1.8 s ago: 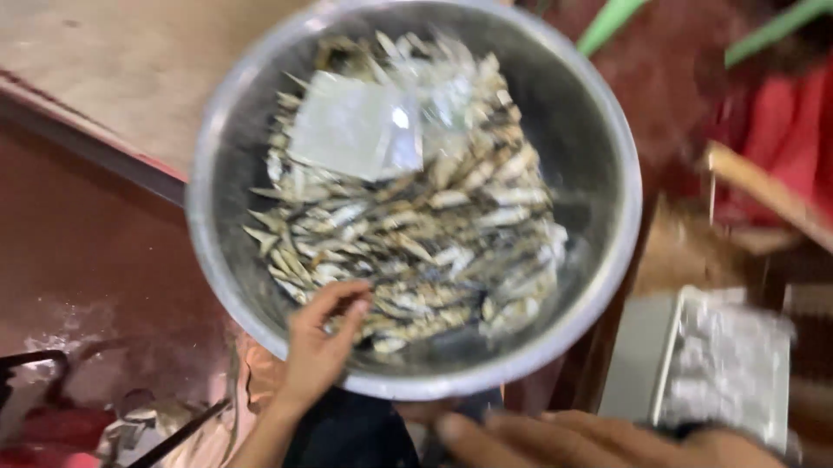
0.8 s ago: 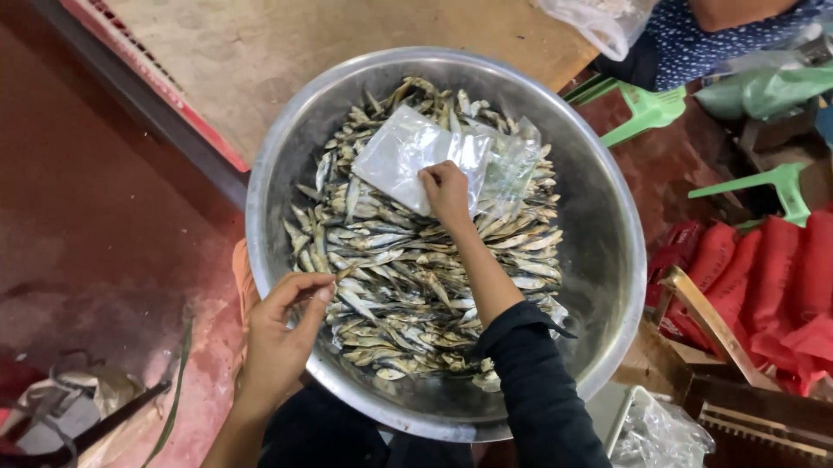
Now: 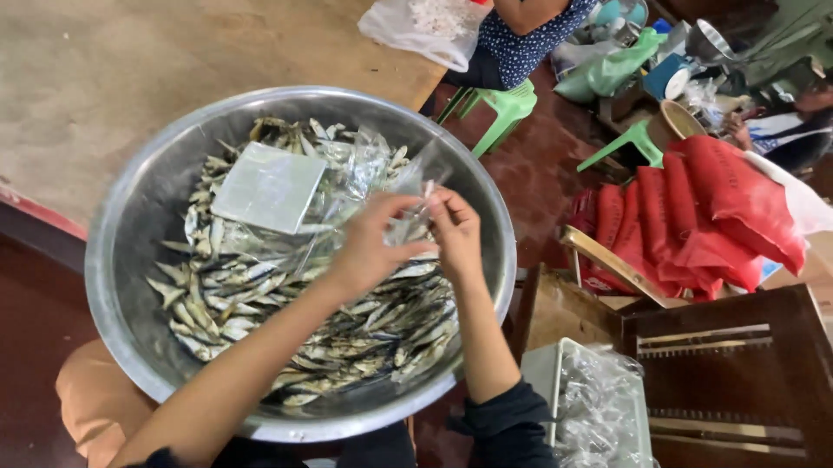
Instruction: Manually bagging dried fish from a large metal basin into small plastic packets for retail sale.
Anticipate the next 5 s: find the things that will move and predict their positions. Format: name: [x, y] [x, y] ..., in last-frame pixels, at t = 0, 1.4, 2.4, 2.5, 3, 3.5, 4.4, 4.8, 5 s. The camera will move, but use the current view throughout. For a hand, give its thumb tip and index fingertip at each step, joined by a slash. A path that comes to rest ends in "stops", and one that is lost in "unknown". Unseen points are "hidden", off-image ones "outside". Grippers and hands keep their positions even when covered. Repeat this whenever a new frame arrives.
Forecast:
small clear plastic bag: [391, 208] [412, 203] [486, 261] [476, 274] [387, 296] [400, 275] [392, 356] [383, 317] [359, 299]
clear plastic bag: [349, 227] [347, 271] [339, 202] [339, 202] [354, 239] [315, 240] [337, 208] stops
left hand: [431, 243]/[414, 205] [351, 249]/[338, 258] [288, 197]/[258, 172] [323, 210]/[285, 158] [385, 209]/[384, 210] [311, 202]/[302, 169] [419, 326]/[433, 296] [383, 293]/[399, 262] [381, 289]/[389, 236]
right hand: [437, 196]/[430, 200] [444, 223]/[427, 228] [524, 259]/[511, 255] [512, 262]/[500, 261] [413, 293]/[417, 270] [444, 264]/[434, 277] [416, 326]/[421, 335] [411, 281]/[416, 318] [384, 266]/[389, 289]

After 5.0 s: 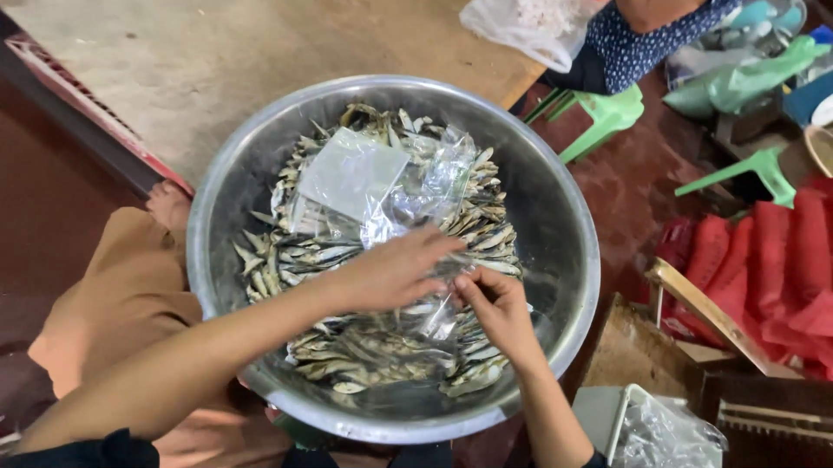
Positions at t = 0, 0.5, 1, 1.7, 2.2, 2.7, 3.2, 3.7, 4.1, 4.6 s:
small clear plastic bag: [423, 306] [388, 254] [386, 261] [382, 258] [411, 231] [402, 252] [418, 241] [462, 302] [449, 309] [437, 273]
left hand: [449, 301]/[467, 245] [415, 244]/[413, 252] [404, 219]/[401, 240] [409, 233]/[403, 240] [402, 208]/[400, 219] [371, 247]/[405, 220] [382, 275]/[412, 237] [413, 387]/[487, 379] [434, 339]/[458, 324] [402, 264]/[387, 220]
right hand: [455, 275]/[456, 300] [417, 246]/[421, 262] [410, 250]/[415, 259] [396, 245]/[410, 247] [438, 225]/[447, 236] [418, 281]/[407, 288] [417, 296]/[419, 270] [451, 240]/[460, 211] [482, 241]/[473, 202] [485, 242]/[463, 198]

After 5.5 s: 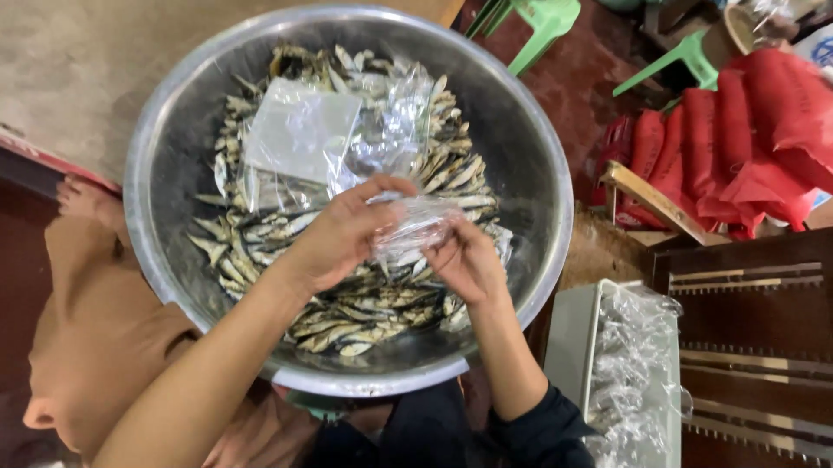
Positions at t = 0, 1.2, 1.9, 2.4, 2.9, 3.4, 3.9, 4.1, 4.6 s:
small clear plastic bag: [416, 226] [559, 225] [606, 226] [575, 224] [461, 268] [439, 263] [446, 257] [458, 256] [460, 296]
clear plastic bag: [377, 146] [377, 146] [403, 144] [382, 161] stops
left hand: [405, 215]/[416, 187] [388, 231]/[395, 174] [421, 110]/[418, 99] [558, 268]/[574, 256] [447, 266]/[461, 261] [420, 277]/[426, 272] [421, 259]/[413, 267] [421, 271]/[427, 270] [470, 252]/[464, 247]
right hand: [455, 216]/[449, 220] [567, 256]/[577, 244] [616, 257]/[626, 242] [570, 250]/[574, 235] [467, 277]/[457, 260] [465, 273]/[466, 267] [477, 261]/[469, 259] [494, 258]/[481, 267] [486, 277]/[473, 277]

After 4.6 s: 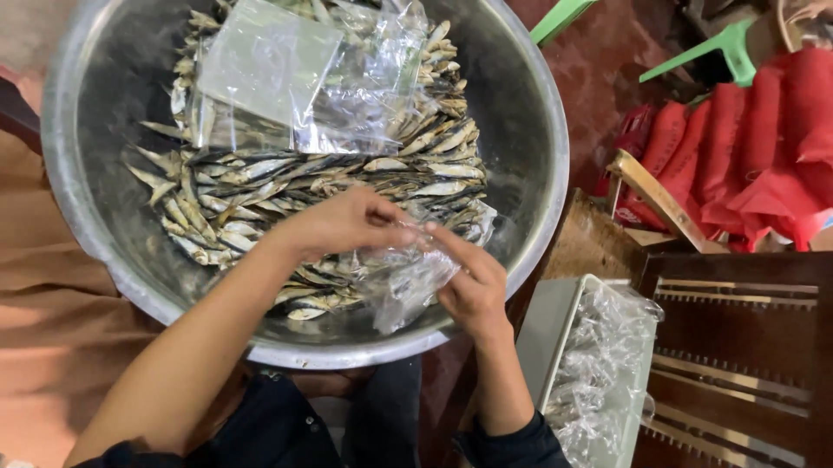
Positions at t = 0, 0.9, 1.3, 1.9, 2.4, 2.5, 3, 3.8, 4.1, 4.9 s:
small clear plastic bag: [406, 276] [476, 214] [466, 222] [437, 224] [422, 242] [422, 241] [494, 236] [460, 230] [455, 228] [405, 264]
small dried fish: hidden hidden [357, 228] [427, 218] hidden hidden hidden hidden hidden hidden
small dried fish: hidden hidden hidden hidden hidden hidden hidden [390, 232] [441, 240] hidden
left hand: [421, 227]/[420, 221] [371, 214]/[381, 206] [355, 237]/[355, 237] [421, 226]/[413, 238] [382, 240]/[391, 240] [385, 245]/[397, 241] [370, 248]/[371, 244] [382, 243]/[379, 244] [422, 242]/[418, 249] [377, 280]/[392, 282]
right hand: [440, 258]/[424, 257] [502, 242]/[496, 212] [489, 245]/[491, 215] [450, 248]/[454, 220] [448, 256]/[441, 234] [438, 253]/[440, 228] [515, 249]/[515, 222] [486, 241]/[483, 213] [477, 244]/[473, 208] [445, 270]/[420, 243]

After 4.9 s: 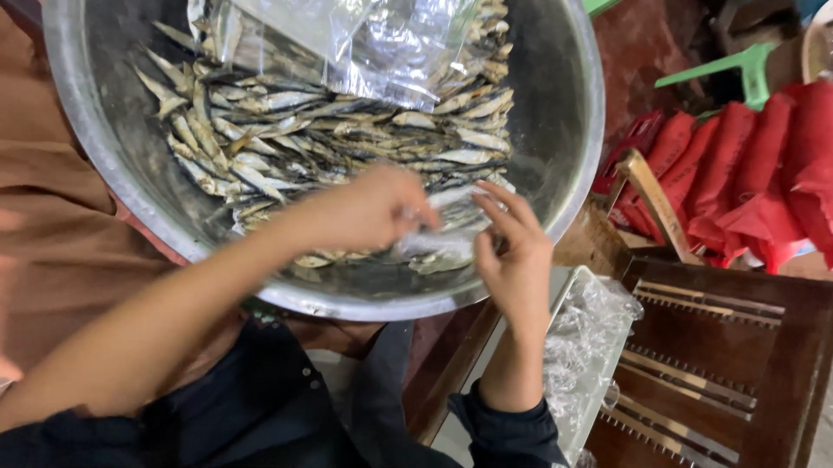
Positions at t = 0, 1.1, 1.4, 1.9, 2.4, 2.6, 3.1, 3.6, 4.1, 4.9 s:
small clear plastic bag: [445, 224] [510, 204] [506, 208] [530, 207] [538, 203] [537, 204] [517, 201] [509, 199] [521, 200] [534, 191]
handful of dried fish: hidden [279, 221] [289, 218] [318, 229] [439, 162] [443, 166] [443, 166] hidden hidden hidden
silvery dried fish: hidden hidden hidden hidden hidden hidden [424, 194] [480, 168] [442, 147] hidden
left hand: [414, 235]/[427, 240] [320, 219]/[322, 215] [301, 254]/[326, 220] [332, 237]/[342, 215] [435, 167]/[446, 98] [420, 164]/[429, 156] [409, 221]/[409, 227] [459, 159]/[464, 153] [418, 129]/[409, 112] [366, 149]/[385, 141]
right hand: [484, 236]/[466, 204] [541, 227]/[525, 199] [548, 231]/[534, 205] [564, 232]/[552, 206] [577, 229]/[569, 201] [574, 232]/[567, 204] [544, 227]/[547, 191] [540, 227]/[530, 208] [549, 227]/[542, 203] [565, 217]/[564, 184]

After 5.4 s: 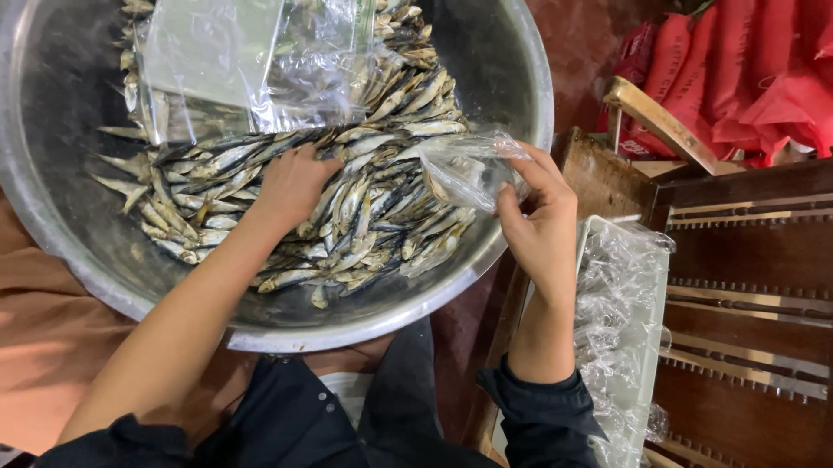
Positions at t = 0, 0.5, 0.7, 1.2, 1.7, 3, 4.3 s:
small clear plastic bag: [470, 170] [480, 171] [467, 166] [409, 191] [389, 186] [467, 153] [416, 196]
small dried fish: hidden [302, 169] [347, 172] [393, 194] [368, 193] hidden hidden
left hand: [314, 179]/[339, 171] [294, 178]/[302, 177] [329, 163]/[337, 153] [387, 203]/[399, 199] [401, 206]/[391, 194] [357, 195]/[335, 196] [403, 214]/[394, 228]
right hand: [508, 191]/[496, 155] [504, 190]/[504, 152] [491, 187]/[484, 150] [447, 196]/[399, 171] [419, 184]/[375, 153] [514, 165]/[478, 132] [440, 211]/[391, 176]

